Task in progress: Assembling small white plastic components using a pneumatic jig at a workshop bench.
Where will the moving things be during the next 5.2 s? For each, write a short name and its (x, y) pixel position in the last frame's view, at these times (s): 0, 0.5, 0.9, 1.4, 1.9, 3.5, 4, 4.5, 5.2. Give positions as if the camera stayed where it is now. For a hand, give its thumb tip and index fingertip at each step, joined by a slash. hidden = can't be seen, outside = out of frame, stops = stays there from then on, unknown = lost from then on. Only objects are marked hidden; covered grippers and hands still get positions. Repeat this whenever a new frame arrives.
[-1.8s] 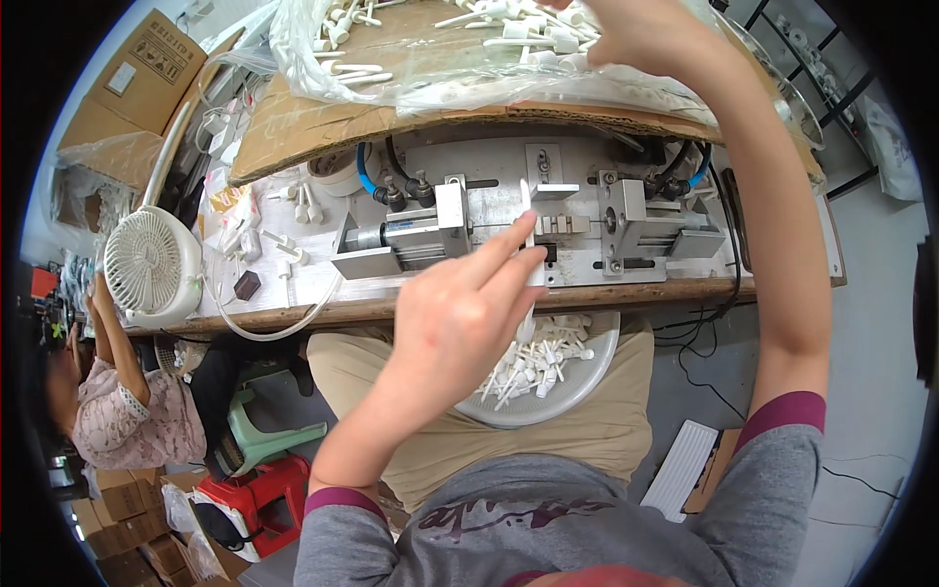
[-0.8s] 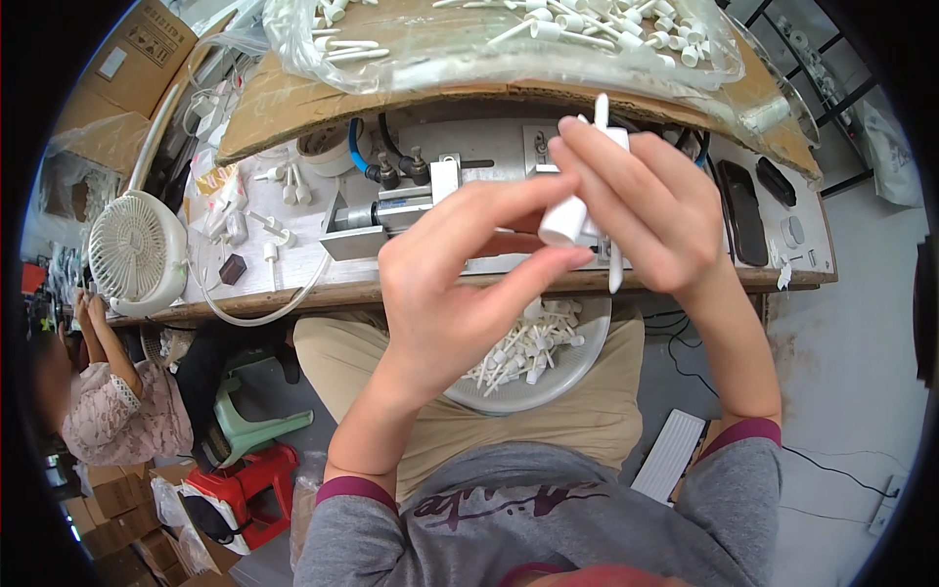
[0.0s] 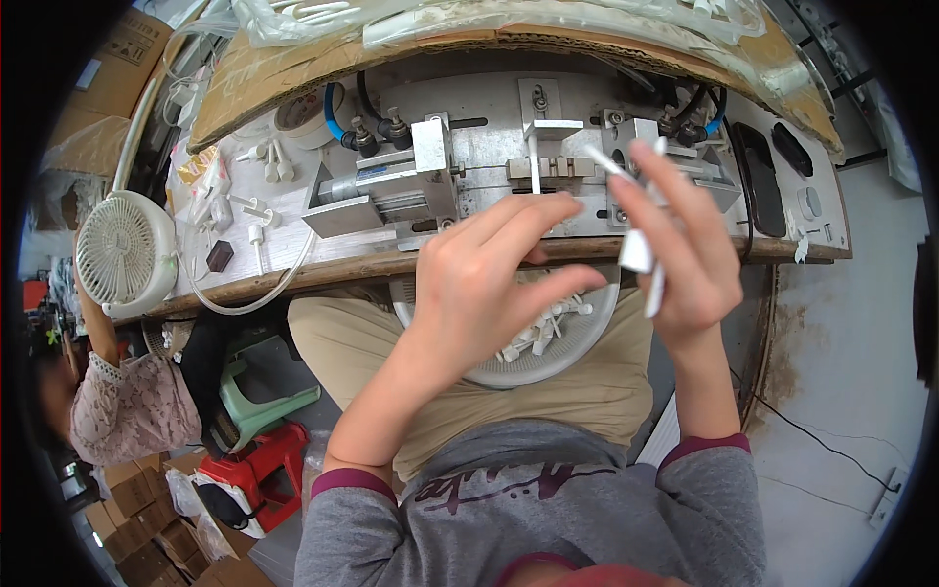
white plastic nozzle cap: (640, 235) (534, 190) (535, 167) hidden hidden hidden hidden hidden hidden
bunch of white plastic nozzle caps: (643, 227) (677, 209) (670, 222) (639, 225) (617, 196) (529, 154) (534, 153) (536, 152) hidden
bunch of white plastic nozzle caps: hidden hidden hidden hidden hidden outside outside outside (670, 27)
left hand: (574, 270)/(574, 210) (548, 252)/(544, 218) (558, 243)/(555, 202) (542, 262)/(541, 240) (575, 271)/(595, 224) (528, 245)/(531, 207) (538, 241)/(539, 211) (540, 240)/(538, 214) (554, 182)/(520, 86)
right hand: (625, 218)/(626, 174) (637, 205)/(651, 171) (658, 212)/(662, 181) (652, 221)/(647, 191) (596, 232)/(600, 191) outside outside outside (579, 70)/(573, 49)

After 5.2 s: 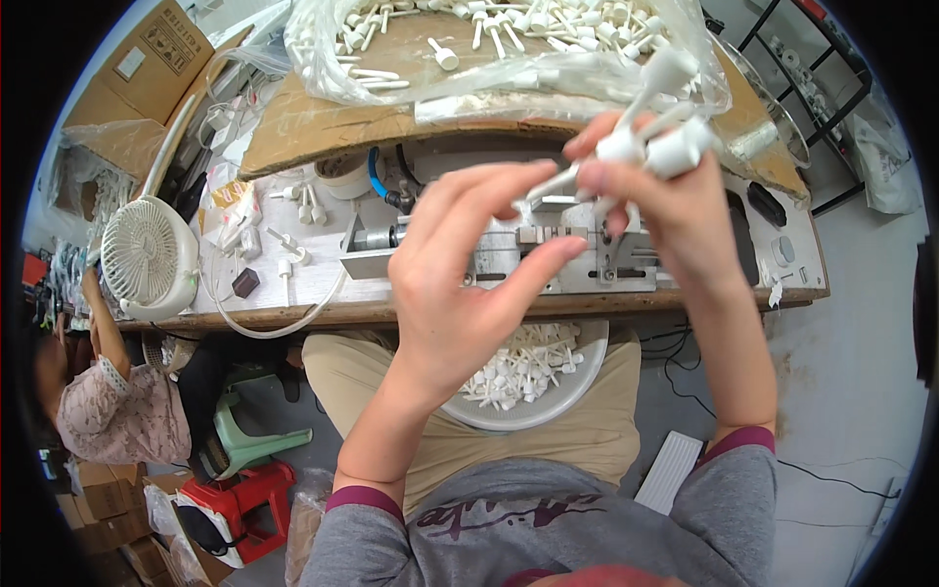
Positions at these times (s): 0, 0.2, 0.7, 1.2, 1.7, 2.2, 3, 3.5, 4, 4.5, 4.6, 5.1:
bunch of white plastic nozzle caps: (650, 129) (629, 255) (622, 334) (673, 311) (644, 321) (682, 293) (654, 281) (680, 305) (628, 344) (674, 329) (674, 328) (639, 309)
white plastic nozzle cap: hidden hidden (572, 281) (543, 250) (544, 234) hidden hidden hidden hidden hidden hidden hidden
white plastic nozzle cap: hidden hidden (597, 361) (607, 338) (616, 319) (541, 265) (566, 279) (542, 224) hidden hidden hidden hidden
white plastic nozzle cap: hidden hidden hidden hidden hidden hidden hidden hidden (595, 295) (539, 213) stops
left hand: (561, 246)/(544, 176) (582, 307)/(573, 240) (565, 311)/(565, 268) (534, 306)/(542, 278) (553, 317)/(562, 277) (543, 309)/(553, 277) (553, 332)/(569, 300) (540, 295)/(547, 267) (599, 355)/(582, 318) (552, 275)/(545, 263) (553, 268)/(547, 258) (547, 283)/(543, 276)
right hand: (585, 167)/(581, 147) (568, 260)/(580, 228) (570, 316)/(583, 279) (612, 278)/(626, 258) (621, 280)/(639, 260) (635, 260)/(644, 243) (630, 265)/(615, 270) (642, 294)/(661, 269) (601, 318)/(612, 283) (668, 336)/(677, 259) (669, 337)/(682, 267) (608, 340)/(644, 316)

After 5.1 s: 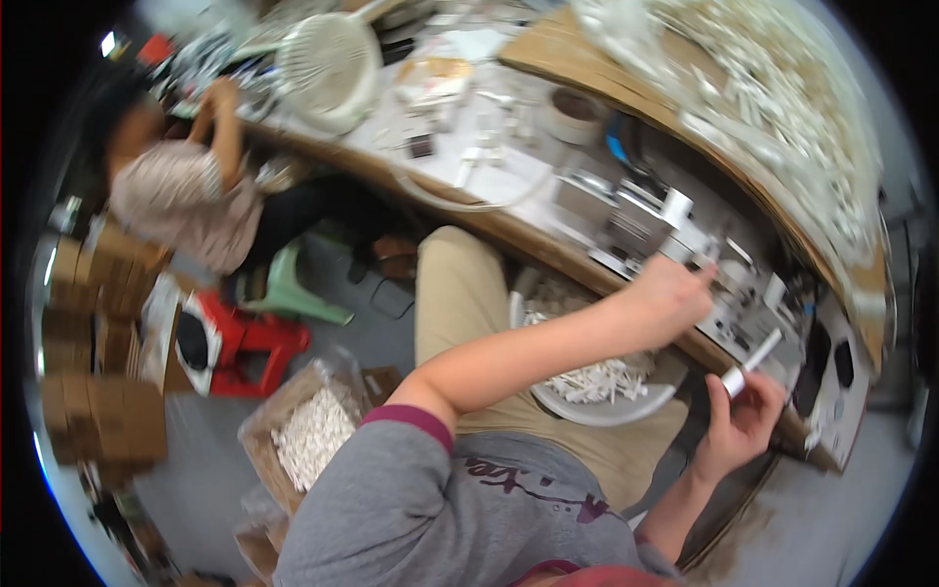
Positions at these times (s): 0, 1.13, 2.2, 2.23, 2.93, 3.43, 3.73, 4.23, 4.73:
bunch of white plastic nozzle caps: (745, 370) (702, 277) hidden hidden hidden hidden hidden hidden hidden
white plastic nozzle cap: hidden hidden (777, 175) (779, 174) (710, 261) (712, 264) (720, 264) hidden hidden
white plastic nozzle cap: hidden hidden hidden hidden (699, 261) (697, 259) (704, 255) (702, 283) (712, 267)
white plastic nozzle cap: hidden hidden hidden hidden (805, 221) (777, 282) (719, 310) (712, 261) hidden
left hand: (683, 311)/(683, 303) (780, 182)/(761, 156) (775, 181)/(773, 157) (778, 181)/(778, 157) (682, 316)/(700, 296) (682, 317)/(698, 295) (683, 324)/(715, 296) (679, 323)/(702, 292) (680, 317)/(696, 298)
right hand: (709, 381)/(746, 377) (679, 321)/(696, 303) (798, 195)/(801, 192) (798, 196)/(802, 193) (803, 234)/(805, 221) (767, 313)/(785, 283) (706, 344)/(722, 323) (693, 327)/(702, 312) (833, 225)/(826, 183)

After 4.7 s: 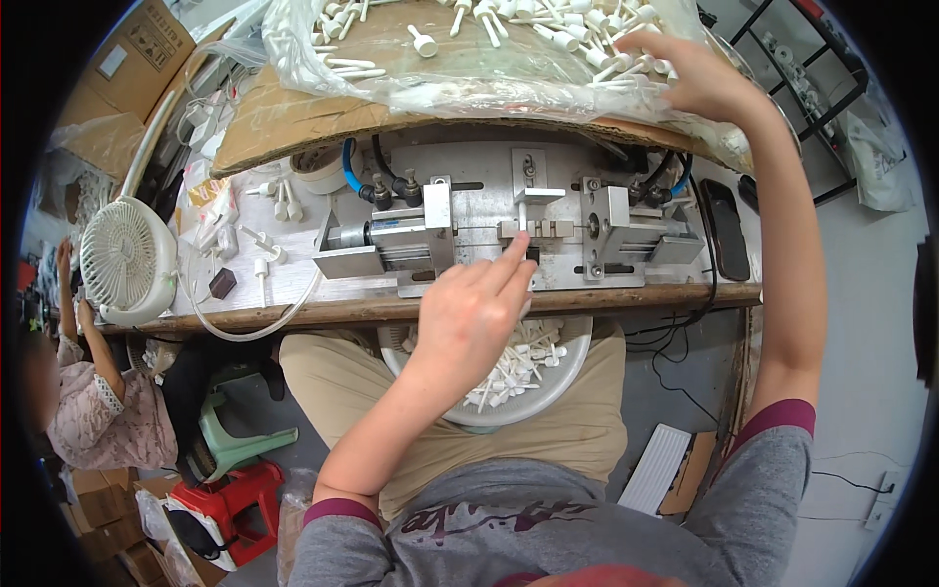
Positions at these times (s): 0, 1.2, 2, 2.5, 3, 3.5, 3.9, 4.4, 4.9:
bunch of white plastic nozzle caps: (624, 62) (586, 246) (615, 309) (632, 230) (627, 250) (649, 255) (647, 264) (638, 276) (634, 268)
white plastic nozzle cap: hidden hidden hidden hidden (570, 319) (597, 305) (542, 261) (536, 203) (535, 203)
left hand: (521, 295)/(524, 268) (537, 305)/(542, 243) (519, 291)/(518, 267) (579, 363)/(564, 342) (566, 409)/(572, 394) (579, 379)/(571, 368) (551, 332)/(542, 318) (552, 268)/(539, 259) (549, 282)/(539, 271)
right hand: (650, 79)/(616, 42) (549, 244)/(531, 250) (634, 258)/(602, 267) (617, 224)/(583, 249) (592, 245)/(558, 252) (621, 250)/(607, 268) (651, 235)/(617, 271) (644, 255)/(616, 279) (646, 240)/(609, 246)

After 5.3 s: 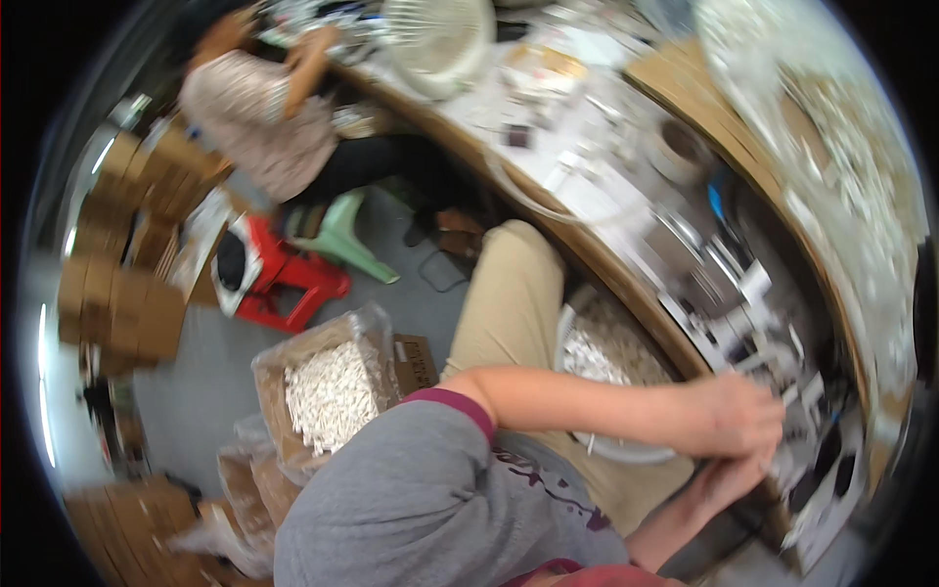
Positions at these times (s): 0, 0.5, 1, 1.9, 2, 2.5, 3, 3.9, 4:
bunch of white plastic nozzle caps: (769, 445) (751, 454) (764, 443) (762, 341) (761, 338) hidden hidden hidden hidden
bunch of white plastic nozzle caps: hidden hidden hidden (873, 240) (868, 234) hidden hidden (821, 354) (819, 350)
left hand: (751, 450)/(754, 438) (715, 389)/(734, 377) (722, 387)/(738, 372) (719, 385)/(738, 371) (718, 383)/(737, 369) (720, 380)/(728, 373) (765, 420)/(787, 377) (796, 391)/(797, 369) (794, 393)/(796, 372)
right hand: (762, 436)/(764, 414) (782, 450)/(767, 426) (795, 438)/(768, 432) (851, 221)/(871, 222) (840, 226)/(867, 222) (868, 260)/(869, 252) unknown

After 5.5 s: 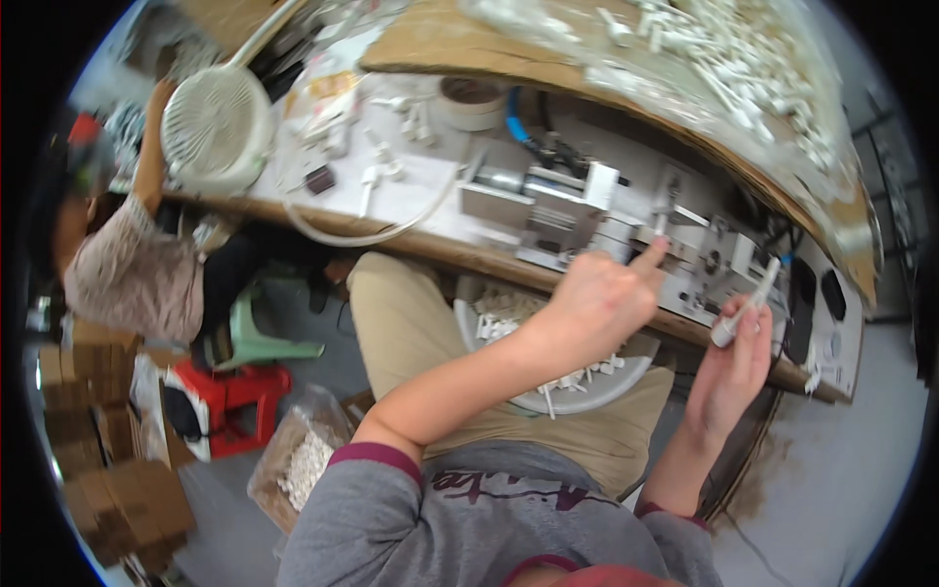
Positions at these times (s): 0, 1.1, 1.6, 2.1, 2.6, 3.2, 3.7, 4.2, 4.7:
bunch of white plastic nozzle caps: (741, 311) (739, 297) (705, 296) (651, 263) (673, 260) hidden hidden hidden hidden
white plastic nozzle cap: hidden hidden hidden (628, 90) (665, 173) (660, 199) (663, 215) (658, 217) hidden
left hand: (629, 299)/(637, 282) (639, 303)/(647, 276) (639, 36)/(625, 12) (687, 91)/(689, 81) (652, 228)/(671, 174) (649, 280)/(640, 262) (652, 294)/(645, 281) (652, 295)/(655, 275) (650, 258)/(683, 247)
right hand: (751, 313)/(739, 297) (733, 313)/(738, 288) (681, 318)/(703, 293) (631, 302)/(643, 278) (701, 227)/(721, 201) (744, 99)/(749, 84) (757, 113)/(754, 90) unknown

